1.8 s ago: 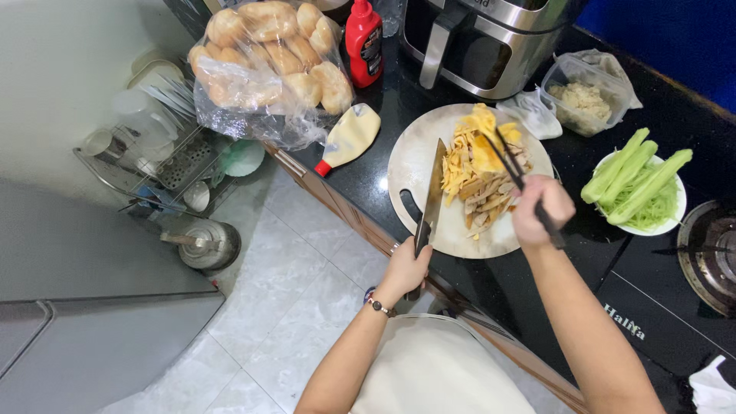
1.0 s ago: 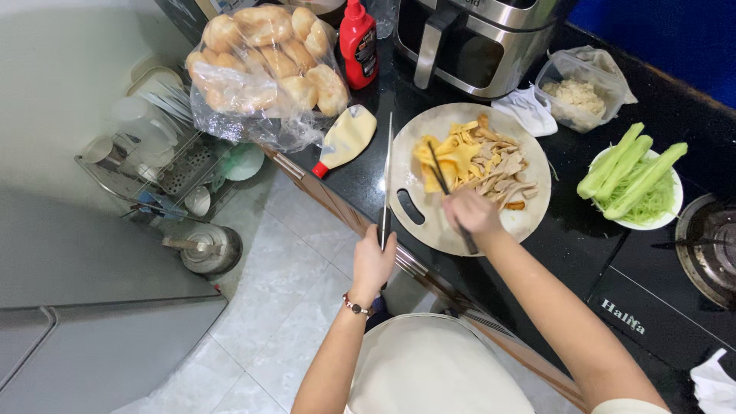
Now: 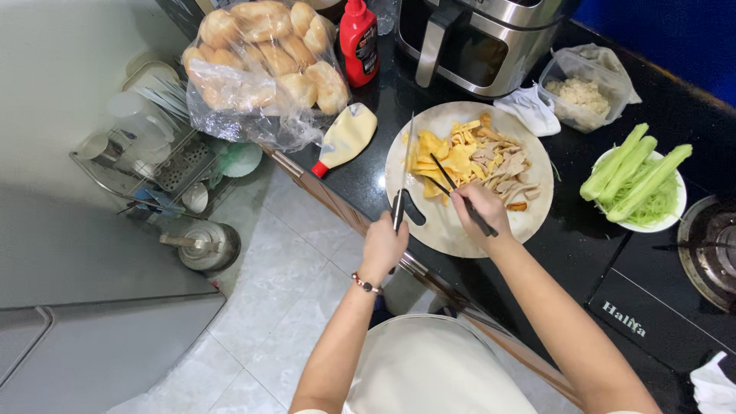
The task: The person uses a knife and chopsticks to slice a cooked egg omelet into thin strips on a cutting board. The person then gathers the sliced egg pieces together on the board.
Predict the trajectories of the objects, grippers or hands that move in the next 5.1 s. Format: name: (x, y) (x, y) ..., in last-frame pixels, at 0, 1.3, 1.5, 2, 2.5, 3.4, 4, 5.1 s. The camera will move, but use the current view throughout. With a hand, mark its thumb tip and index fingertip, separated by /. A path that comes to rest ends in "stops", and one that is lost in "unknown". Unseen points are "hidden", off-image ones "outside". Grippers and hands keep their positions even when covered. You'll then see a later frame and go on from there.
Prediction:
kitchen knife with black handle: (405, 175) (420, 170) (421, 168) (418, 183) (418, 188) (410, 175) (420, 178) (427, 180)
pair of black chopsticks: (461, 199) (449, 206) (452, 205) (457, 205) (461, 203) (489, 198) stops
yellow egg omelet: (435, 160) (441, 156) (442, 155) (443, 156) (442, 158) (442, 164) (445, 160) (451, 159)
left hand: (405, 222)/(393, 225) (423, 222)/(408, 222) (425, 221)/(407, 220) (419, 232)/(404, 232) (414, 237)/(402, 240) (410, 223)/(398, 225) (420, 224)/(407, 227) (429, 235)/(416, 235)
right hand: (454, 196)/(459, 196) (443, 207)/(447, 206) (445, 207)/(449, 207) (450, 205)/(453, 205) (453, 203)/(457, 200) (481, 196)/(481, 200) stops

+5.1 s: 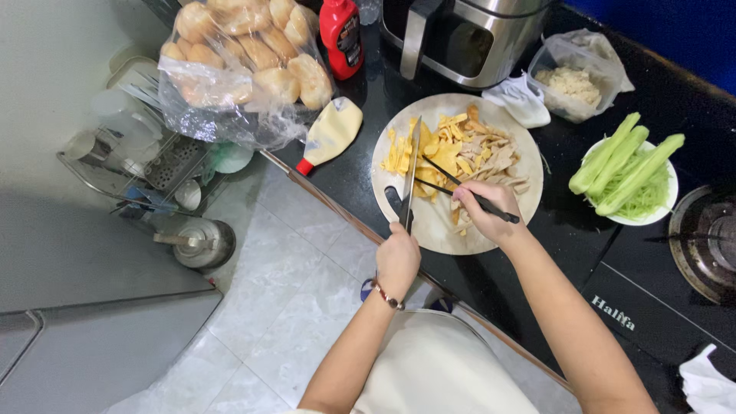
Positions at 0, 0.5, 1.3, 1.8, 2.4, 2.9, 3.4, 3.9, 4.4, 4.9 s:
pair of black chopsticks: (467, 193) (467, 197) (465, 195) (471, 195) (477, 192) (477, 180) (479, 180) (485, 175) (475, 191) (500, 157)
left hand: (413, 234)/(400, 234) (408, 228)/(395, 230) (399, 228)/(387, 230) (399, 229)/(387, 232) (414, 231)/(401, 233) (418, 228)/(406, 230) (420, 223)/(409, 224) (418, 234)/(401, 232) (410, 243)/(399, 244) (413, 236)/(398, 236)
right hand: (459, 192)/(457, 196) (459, 193)/(456, 196) (457, 190)/(453, 194) (465, 190)/(459, 194) (473, 185)/(468, 185) (472, 174)/(477, 181) (474, 171)/(479, 178) (483, 164)/(484, 175) (470, 179)/(475, 187) (501, 146)/(497, 147)

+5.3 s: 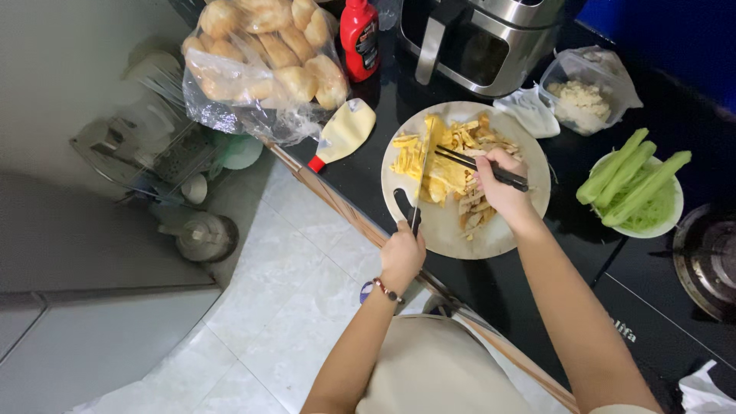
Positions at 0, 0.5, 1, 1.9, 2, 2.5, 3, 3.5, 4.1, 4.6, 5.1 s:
kitchen knife with black handle: (422, 177) (424, 175) (424, 154) (402, 178) (387, 175) (377, 161) (375, 157) (381, 169) (379, 175) (383, 174) (398, 175)
pair of black chopsticks: (481, 168) (478, 168) (479, 170) (486, 167) (505, 161) (473, 115) (481, 131) (489, 151) (485, 169) (472, 172) (486, 179)
left hand: (419, 233)/(405, 231) (421, 230)/(408, 228) (415, 196)/(410, 198) (397, 236)/(384, 237) (381, 233)/(370, 232) (368, 216)/(356, 217) (368, 208)/(354, 212) (369, 215)/(356, 217) (367, 220)/(354, 221) (371, 221)/(360, 227) (389, 229)/(378, 234)
right hand: (478, 158)/(479, 167) (474, 161)/(476, 169) (474, 162)/(476, 170) (487, 158)/(484, 163) (513, 148)/(503, 155) (475, 104)/(470, 110) (490, 115)/(481, 127) (498, 135)/(490, 147) (499, 153)/(492, 162) (486, 160)/(476, 169) (503, 171)/(494, 174)

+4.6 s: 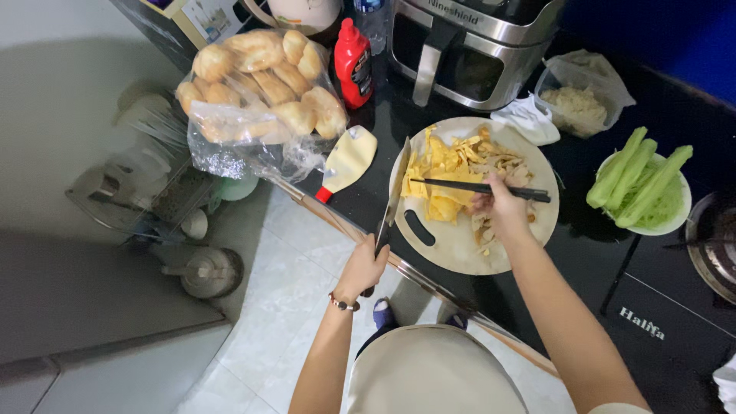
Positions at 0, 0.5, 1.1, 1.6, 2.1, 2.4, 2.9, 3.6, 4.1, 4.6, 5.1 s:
kitchen knife with black handle: (393, 199) (410, 200) (502, 206) (392, 198) (392, 209) (414, 199) (504, 214) (411, 209) (402, 213) (409, 224) (407, 221)
pair of black chopsticks: (481, 189) (496, 194) (619, 206) (560, 175) (477, 169) (518, 166) (615, 204) (552, 191) (636, 189) (501, 240) (494, 219)
left hand: (387, 247)/(377, 254) (407, 254)/(396, 260) (476, 256)/(460, 251) (388, 247)/(382, 251) (388, 250)/(384, 257) (406, 252)/(398, 257) (480, 264)/(462, 263) (406, 261)/(402, 263) (399, 262)/(397, 264) (410, 264)/(406, 269) (408, 266)/(406, 270)
right hand: (493, 176)/(484, 185) (513, 184)/(504, 189) (636, 187)/(622, 194) (570, 160)/(565, 167) (486, 156)/(481, 163) (535, 151)/(526, 158) (628, 189)/(616, 196) (551, 180)/(550, 189) (656, 171)/(640, 182) (494, 243)/(493, 242) (496, 208)/(493, 214)

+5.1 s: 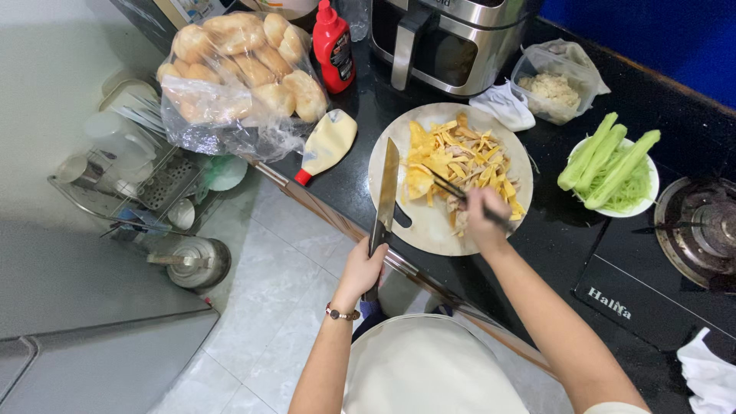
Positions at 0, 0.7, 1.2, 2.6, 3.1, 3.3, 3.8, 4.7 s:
kitchen knife with black handle: (385, 202) (406, 214) (387, 210) (401, 210) (365, 196) (359, 193) (365, 196) (370, 202)
pair of black chopsticks: (470, 201) (548, 162) (511, 158) (538, 145) (465, 163) (428, 192) (464, 182) (446, 164)
yellow egg omelet: (421, 170) (456, 129) (425, 140) (453, 119) (404, 166) (400, 165) stops
left hand: (385, 246)/(384, 251) (406, 259)/(398, 267) (388, 254)/(385, 259) (405, 261)/(393, 266) (376, 245)/(368, 249) (372, 243)/(365, 244) (375, 244)/(368, 249) (377, 250)/(375, 251)
right hand: (472, 190)/(470, 196) (576, 149)/(553, 154) (535, 141)/(518, 151) (568, 135)/(549, 138) (473, 149)/(464, 159) (423, 191)/(430, 197) (455, 182)/(454, 184) (440, 160)/(429, 158)

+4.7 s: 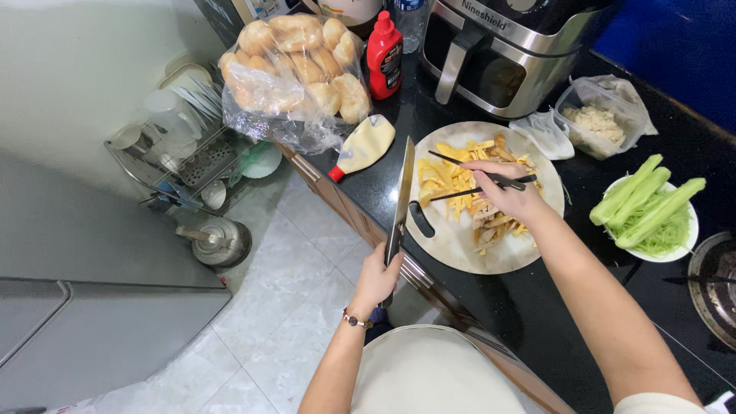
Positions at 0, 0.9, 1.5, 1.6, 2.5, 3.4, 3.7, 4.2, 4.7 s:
kitchen knife with black handle: (401, 207) (412, 204) (411, 203) (408, 202) (406, 201) (418, 186) (416, 180) (426, 186) (425, 188)
pair of black chopsticks: (483, 181) (493, 172) (492, 162) (495, 165) (484, 193) (479, 194) (484, 195) (474, 200) (475, 201)
yellow egg omelet: (436, 179) (440, 177) (436, 171) (440, 163) (435, 170) (431, 171) (427, 171) (435, 173) (435, 178)
left hand: (402, 254)/(399, 255) (415, 249)/(410, 255) (417, 253)/(413, 251) (415, 253)/(411, 251) (404, 245)/(392, 246) (414, 230)/(401, 232) (410, 228)/(397, 230) (423, 235)/(410, 236) (420, 236)/(406, 238)
right hand: (478, 176)/(466, 173) (489, 166)/(485, 170) (489, 143)/(488, 158) (493, 149)/(493, 163) (488, 182)/(488, 192) (481, 186)/(480, 195) (486, 187)/(485, 198) (474, 190)/(477, 202) (472, 193)/(478, 204)

